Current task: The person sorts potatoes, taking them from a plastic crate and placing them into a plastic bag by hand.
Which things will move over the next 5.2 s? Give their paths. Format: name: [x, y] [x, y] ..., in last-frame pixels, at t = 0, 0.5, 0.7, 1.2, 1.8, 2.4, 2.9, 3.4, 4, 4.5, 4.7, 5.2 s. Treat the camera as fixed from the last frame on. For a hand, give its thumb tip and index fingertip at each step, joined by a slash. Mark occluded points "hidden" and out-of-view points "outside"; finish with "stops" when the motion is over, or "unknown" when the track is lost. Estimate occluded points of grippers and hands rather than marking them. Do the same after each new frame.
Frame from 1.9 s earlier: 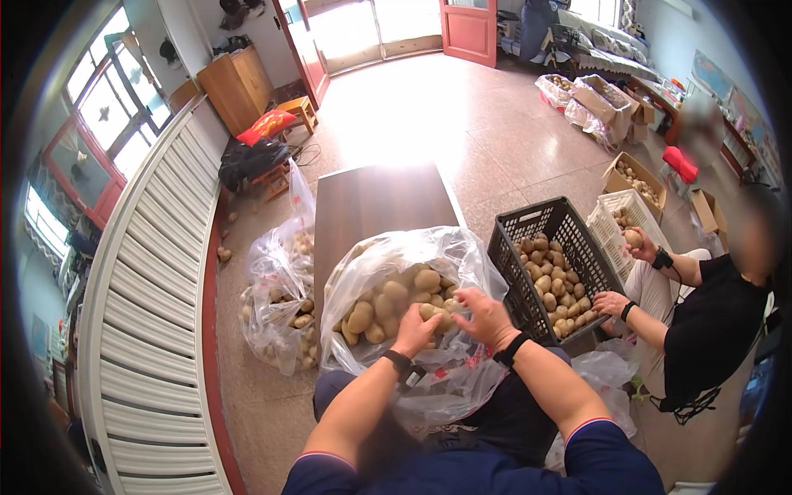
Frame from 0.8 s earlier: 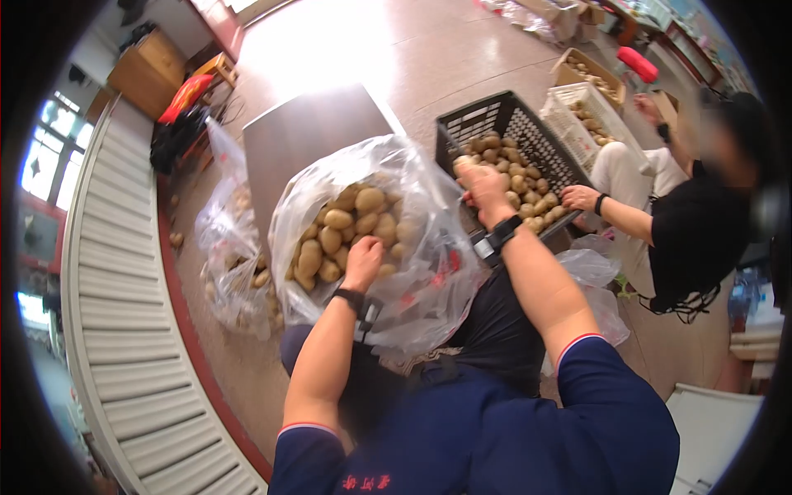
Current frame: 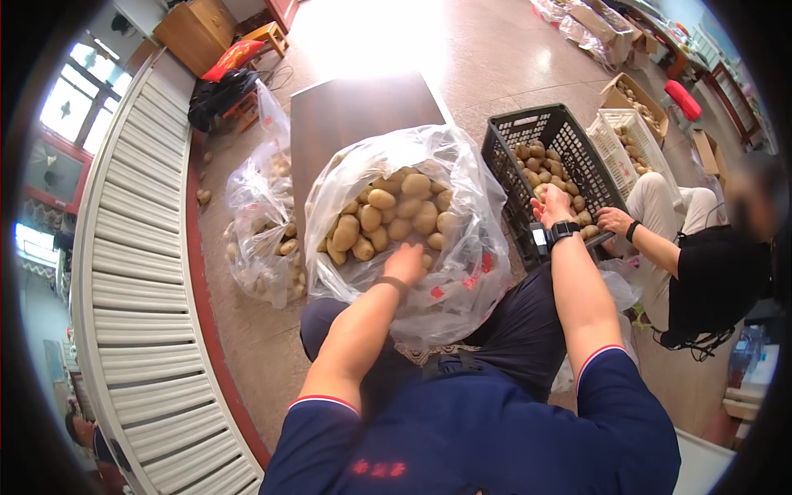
tan potato: [424, 261] [429, 228] [437, 227] [449, 218] [544, 193] [552, 202] hidden hidden hidden hidden hidden hidden
tan potato: hidden hidden hidden hidden hidden hidden hidden [368, 224] [435, 244] [437, 238] [460, 204] [543, 193]
left hand: [421, 268]/[418, 254] [435, 227]/[428, 222] [441, 226]/[440, 220] [428, 220]/[432, 213] [370, 214]/[364, 209] [357, 227]/[344, 216] [357, 235]/[344, 227] [385, 216]/[371, 216] [441, 238]/[451, 231] [435, 231]/[443, 221] [419, 217]/[422, 212] [402, 225]/[397, 202]
right hand: [544, 183]/[542, 188] [474, 206]/[470, 191] [446, 236]/[440, 220] [451, 231]/[445, 208] [552, 171]/[543, 185] [555, 195]/[547, 200] [544, 176]/[535, 185] [523, 169]/[516, 171] [437, 252]/[424, 228] [441, 249]/[430, 222] [458, 219]/[460, 190] [541, 179]/[540, 184]

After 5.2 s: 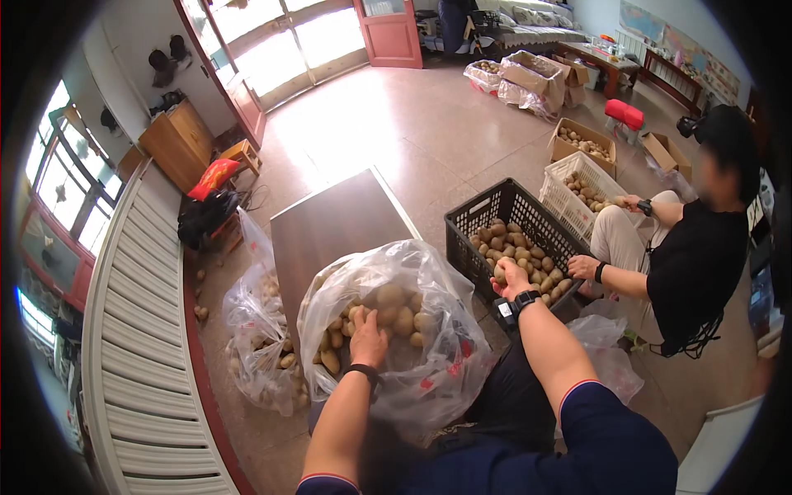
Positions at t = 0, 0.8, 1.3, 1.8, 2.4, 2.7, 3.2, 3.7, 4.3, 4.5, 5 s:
tan potato: [501, 272] [519, 276] [519, 276] hidden hidden hidden hidden hidden hidden hidden hidden
tan potato: hidden [365, 319] [361, 327] [408, 328] [419, 311] [445, 283] [502, 271] [511, 276] hidden hidden hidden
tan potato: hidden hidden hidden hidden hidden hidden hidden hidden [385, 325] [406, 332] [409, 328]
left hand: [382, 331]/[374, 312] [370, 328]/[369, 317] [378, 334]/[377, 317] [409, 328]/[406, 318] [371, 322]/[375, 321] [362, 324]/[360, 322] [360, 332]/[349, 321] [367, 334]/[350, 327] [390, 324]/[382, 321] [407, 332]/[408, 328] [399, 326]/[405, 321]
right hand: [498, 260]/[499, 264] [484, 265]/[485, 267] [468, 272]/[476, 269] [423, 319]/[415, 300] [423, 322]/[415, 302] [442, 290]/[439, 276] [507, 254]/[497, 268] [509, 274]/[505, 277] [437, 297]/[435, 285] [415, 337]/[404, 319] [412, 339]/[404, 319]

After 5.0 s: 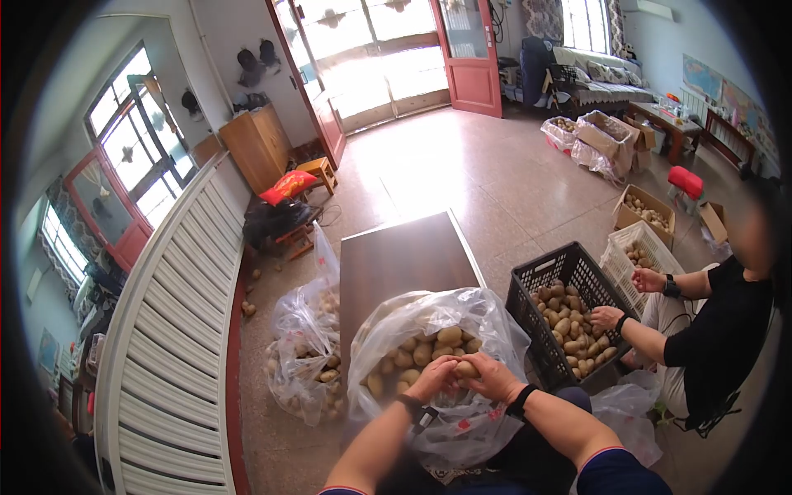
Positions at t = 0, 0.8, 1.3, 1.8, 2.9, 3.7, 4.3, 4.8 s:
tan potato: [465, 369] [560, 327] [559, 330] hidden hidden hidden hidden hidden
tan potato: hidden hidden hidden hidden [462, 373] [462, 370] [466, 367] [499, 331]
left hand: [456, 366]/[461, 362] [429, 377]/[416, 367] [420, 378]/[409, 372] [429, 385]/[416, 375] [462, 365]/[459, 365] [467, 374]/[467, 363] [461, 363]/[465, 360] [440, 362]/[442, 365]
right hand: [466, 379]/[463, 360] [566, 314]/[556, 328] [564, 324]/[560, 330] [549, 318]/[546, 323] [470, 387]/[466, 362] [468, 381]/[465, 362] [471, 379]/[468, 357] [499, 337]/[501, 327]

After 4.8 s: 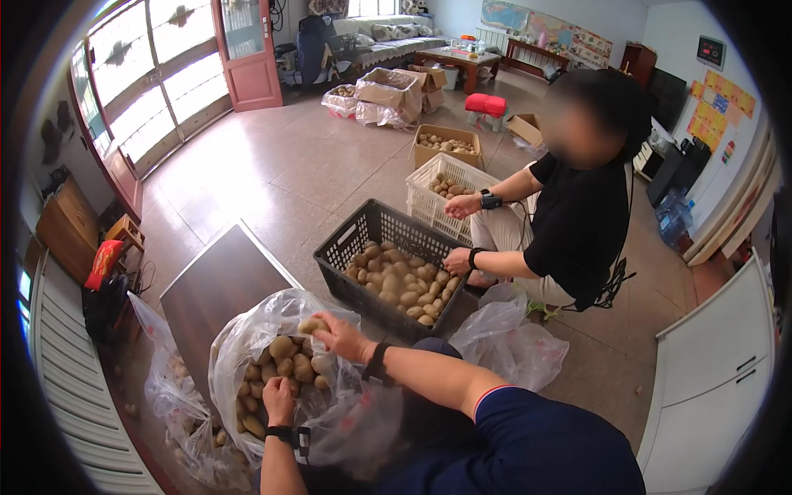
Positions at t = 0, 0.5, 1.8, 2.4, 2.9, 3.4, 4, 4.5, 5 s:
tan potato: [313, 325] [373, 273] [390, 285] hidden hidden hidden hidden hidden hidden
tan potato: hidden hidden [285, 397] [289, 385] [306, 383] [305, 374] [356, 296] [389, 281] [390, 282]
left hand: [284, 377]/[289, 379] [279, 401]/[264, 399] [296, 397]/[284, 400] [297, 378]/[297, 384] [299, 370]/[309, 372] [293, 371]/[305, 369] [292, 381]/[280, 364] [293, 382]/[283, 364] [297, 386]/[290, 369]
right hand: [315, 332]/[314, 320] [374, 271]/[370, 281] [391, 274]/[386, 288] [353, 283]/[353, 284] [313, 395]/[293, 370] [311, 381]/[299, 361] [356, 280]/[352, 293] [392, 278]/[387, 285] [362, 285]/[360, 293]

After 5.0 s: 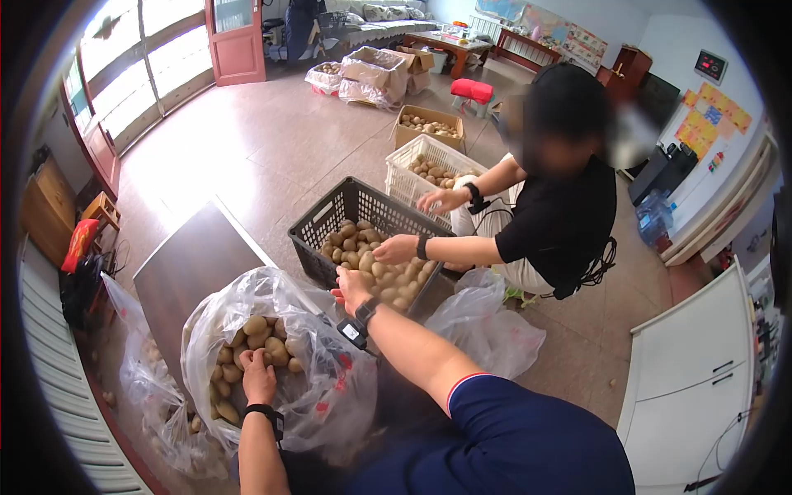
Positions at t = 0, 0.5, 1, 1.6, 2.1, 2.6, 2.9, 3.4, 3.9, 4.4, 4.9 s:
tan potato: hidden [259, 361] [247, 360] [280, 363] [306, 266] [367, 257] [367, 261] [368, 261] [368, 261] hidden hidden
tan potato: hidden hidden hidden hidden hidden [263, 370] [263, 370] [269, 380] [272, 357] [282, 350] [307, 286]
left hand: [270, 370]/[262, 352] [268, 370]/[262, 364] [260, 357]/[253, 354] [274, 354]/[277, 348] [264, 363]/[256, 359] [268, 378]/[257, 366] [269, 381]/[257, 368] [276, 386]/[259, 376] [279, 356]/[275, 352] [278, 355]/[278, 345] [254, 357]/[256, 351]
right hand: [338, 265]/[335, 273] [328, 271]/[327, 280] [316, 278]/[319, 277] [292, 368]/[277, 354] [306, 260]/[305, 274] [367, 255]/[357, 266] [371, 259]/[363, 269] [325, 269]/[326, 277] [287, 360]/[276, 335] [290, 365]/[278, 340] [306, 292]/[304, 286]

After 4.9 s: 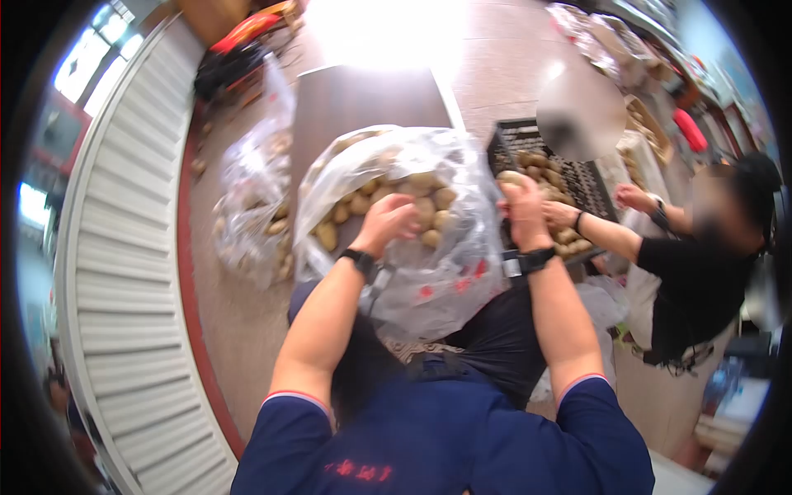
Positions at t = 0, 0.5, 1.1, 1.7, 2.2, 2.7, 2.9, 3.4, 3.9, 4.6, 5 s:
tan potato: [510, 181] [537, 202] [549, 215] hidden hidden hidden hidden hidden hidden hidden hidden
large tan potato: hidden hidden hidden hidden [409, 240] [431, 220] [434, 225] [459, 211] [534, 182] [546, 208] [547, 198]
left hand: [412, 206]/[414, 201] [407, 215]/[407, 206] [421, 234]/[430, 209] [421, 239]/[416, 219] [410, 250]/[404, 228] [435, 231]/[420, 211] [447, 237]/[432, 216] [432, 208]/[435, 207] [430, 240]/[436, 228] [433, 255]/[440, 240] [428, 257]/[430, 244]
right hand: [506, 185]/[505, 178] [538, 188]/[534, 190] [555, 205]/[544, 211] [524, 184]/[517, 188] [500, 189]/[499, 189] [449, 234]/[449, 201] [437, 250]/[434, 217] [454, 225]/[462, 195] [534, 177]/[538, 177] [552, 201]/[546, 202] [545, 194]/[541, 195]

